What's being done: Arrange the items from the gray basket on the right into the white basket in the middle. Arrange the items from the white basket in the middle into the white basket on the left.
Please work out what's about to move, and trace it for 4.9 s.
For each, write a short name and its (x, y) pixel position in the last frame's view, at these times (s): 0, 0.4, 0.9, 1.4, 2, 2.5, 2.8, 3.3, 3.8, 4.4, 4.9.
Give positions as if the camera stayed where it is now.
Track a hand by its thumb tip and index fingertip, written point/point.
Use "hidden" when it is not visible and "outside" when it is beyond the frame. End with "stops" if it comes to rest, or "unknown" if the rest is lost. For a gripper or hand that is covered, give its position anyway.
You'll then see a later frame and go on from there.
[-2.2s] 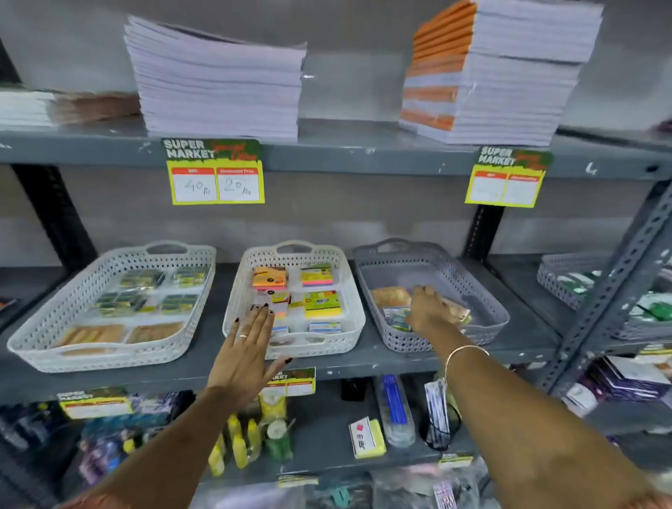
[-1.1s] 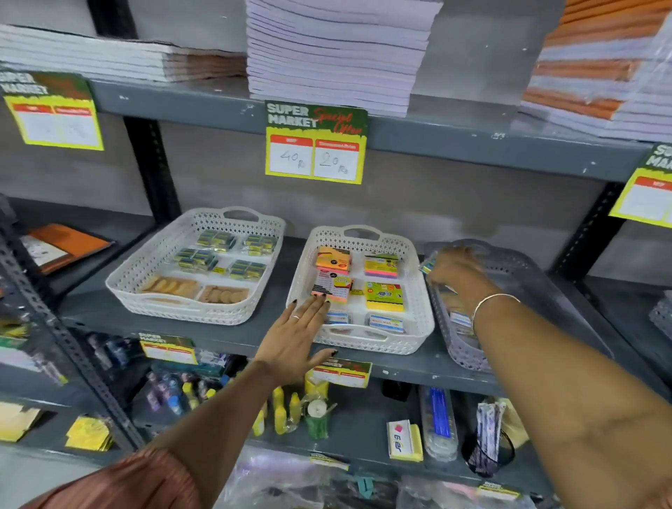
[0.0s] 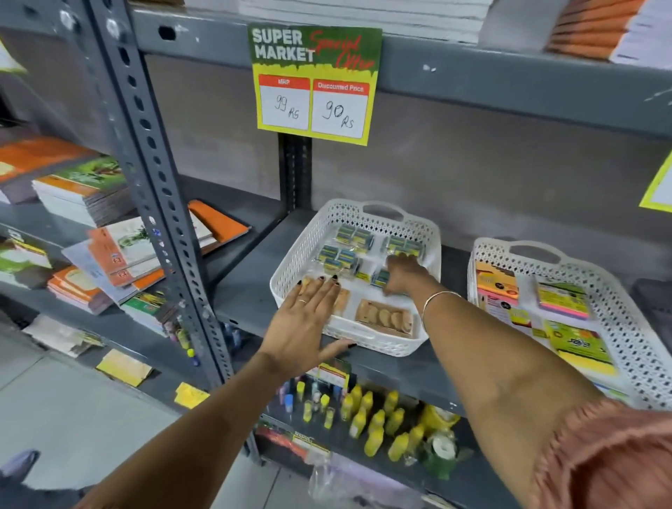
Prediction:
small clear pack of green and blue items: (382, 278) (399, 282) stops
clear plastic box with blue-white label: hidden hidden hidden outside (542, 353) (530, 356) (540, 363) (534, 362) stops
clear plastic box with blue-white label: hidden hidden hidden hidden outside outside outside hidden hidden (615, 376) (591, 380)
left hand: (354, 332)/(332, 279) (356, 330)/(331, 283) (560, 419)/(519, 346) (556, 422)/(508, 353) (557, 423)/(508, 355) (556, 423)/(505, 356) (557, 423)/(507, 355) stops
right hand: (386, 291)/(392, 262) (416, 261)/(425, 232) outside outside (545, 372)/(540, 338) (524, 376)/(521, 339) (555, 379)/(554, 335) outside outside (588, 381)/(601, 360) (581, 385)/(590, 365)

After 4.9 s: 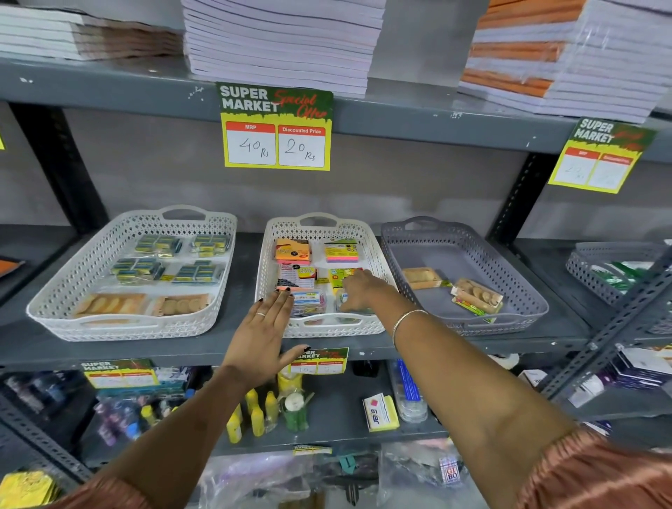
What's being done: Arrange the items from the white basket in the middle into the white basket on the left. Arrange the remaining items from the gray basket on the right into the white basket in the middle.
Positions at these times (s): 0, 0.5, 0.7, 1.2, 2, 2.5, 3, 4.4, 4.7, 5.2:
clear plastic box with blue-white label: (345, 300) (361, 301) stops
tan pack of light wooden discs: (421, 278) (421, 278) (421, 278) (417, 267) (192, 235) (94, 294) (102, 296) stops
tan pack of darker wooden discs: (478, 294) (478, 294) (478, 294) (478, 294) (478, 294) hidden hidden (486, 298) (477, 294) (405, 253)
left hand: (308, 333)/(281, 304) (386, 330)/(361, 285) (380, 329)/(352, 302) (377, 331)/(354, 295) (115, 310)/(75, 274) (86, 325)/(60, 307) (88, 329)/(61, 288) (334, 325)/(311, 280) (334, 322)/(308, 282) (314, 321)/(293, 275)
right hand: (340, 306)/(350, 291) (421, 254)/(418, 252) (423, 278)/(421, 259) (414, 278)/(423, 262) (188, 253)/(202, 240) (95, 310)/(111, 292) (126, 307)/(131, 266) (456, 292)/(473, 280) (449, 297)/(466, 285) (409, 252)/(415, 240)

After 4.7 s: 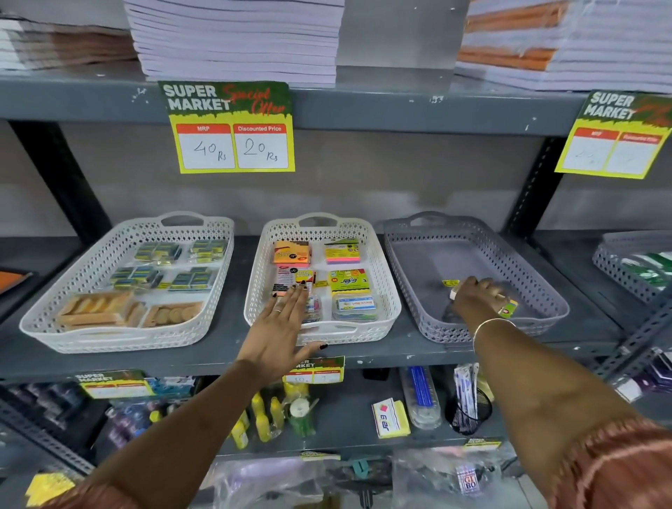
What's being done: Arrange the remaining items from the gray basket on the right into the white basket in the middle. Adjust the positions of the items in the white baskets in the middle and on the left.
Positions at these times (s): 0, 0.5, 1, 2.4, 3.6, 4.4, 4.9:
tan pack of darker wooden discs: (489, 294) (407, 252) (171, 278) (170, 305) stops
green-yellow sticky note pack: (507, 309) (507, 309) (507, 309) (507, 309) (414, 250) (342, 283) (341, 282)
left hand: (324, 332)/(300, 287) (303, 331)/(283, 281) (142, 332)/(116, 308) (386, 336)/(361, 294) (329, 329)/(305, 296) (305, 339)/(287, 306) (305, 294)/(298, 267)
right hand: (457, 298)/(477, 285) (410, 251)/(417, 238) (166, 284)/(182, 273) (442, 271)/(450, 257) (403, 250)/(423, 235) (338, 295)/(334, 264) (332, 299)/(341, 291)

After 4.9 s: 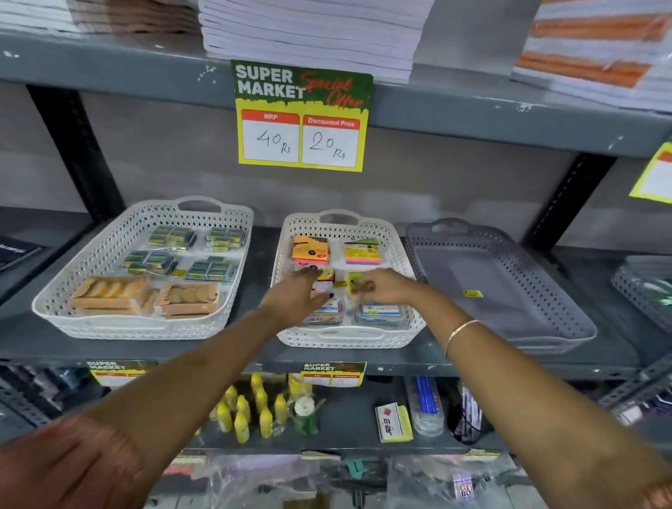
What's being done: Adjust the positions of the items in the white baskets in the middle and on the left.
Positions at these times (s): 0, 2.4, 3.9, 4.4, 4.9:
tan pack of light wooden discs: (110, 292) (110, 292) (139, 297) (124, 296) (124, 296)
left hand: (329, 295)/(322, 267) (247, 238)/(253, 216) (117, 316)/(146, 276) (138, 278)/(134, 241) (147, 262)/(146, 238)
right hand: (355, 302)/(363, 294) (298, 244)/(299, 216) (185, 313)/(172, 279) (192, 269)/(201, 248) (216, 278)/(215, 258)

